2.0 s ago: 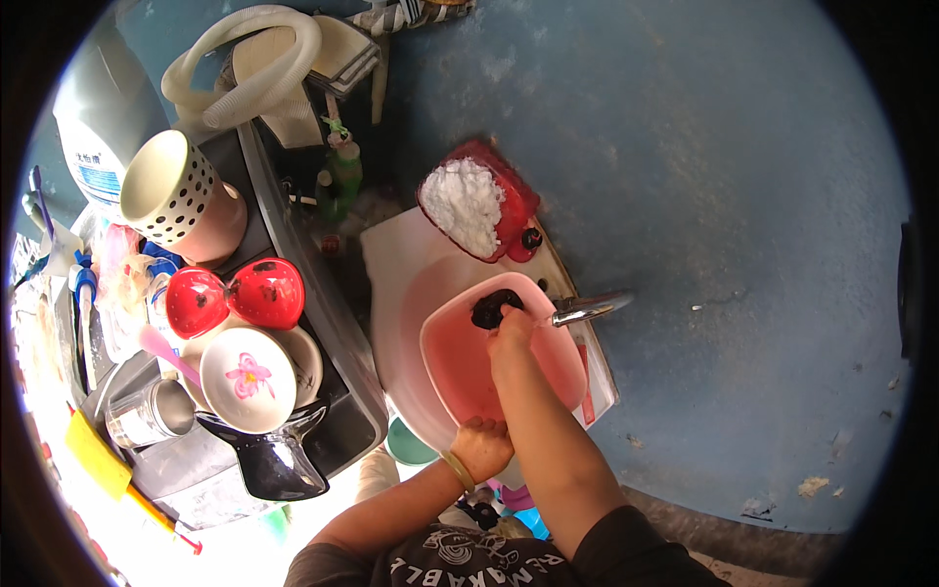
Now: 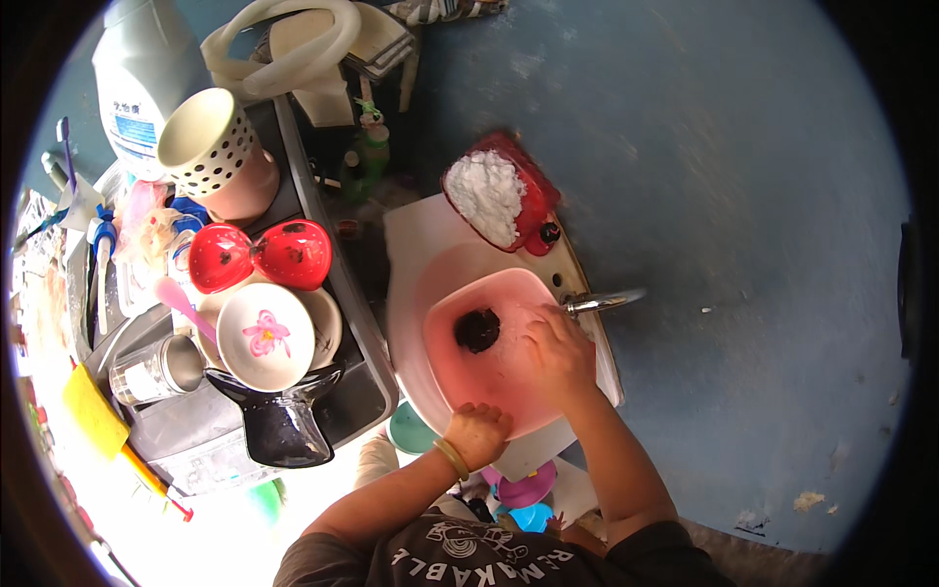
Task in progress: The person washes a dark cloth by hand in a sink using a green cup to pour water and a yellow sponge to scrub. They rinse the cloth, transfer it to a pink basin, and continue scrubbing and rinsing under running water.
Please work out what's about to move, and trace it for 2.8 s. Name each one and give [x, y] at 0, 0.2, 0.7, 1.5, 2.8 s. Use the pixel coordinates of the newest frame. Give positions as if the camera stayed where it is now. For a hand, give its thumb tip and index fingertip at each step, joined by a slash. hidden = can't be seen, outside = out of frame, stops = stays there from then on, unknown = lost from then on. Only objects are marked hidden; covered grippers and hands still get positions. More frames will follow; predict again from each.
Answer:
pink plastic basin: [499, 357] [505, 352] [517, 345] [501, 369] [481, 517]
yellow sponge brush with handle: [106, 426] [106, 426] [106, 426] [106, 426] [109, 401]
left hand: [503, 437]/[501, 427] [506, 436]/[504, 425] [512, 433]/[508, 419] [535, 439]/[534, 413] [119, 403]/[86, 395]
right hand: [527, 339]/[532, 328] [576, 338]/[571, 323] [568, 299]/[568, 295] [580, 379]/[573, 361] [306, 539]/[285, 525]

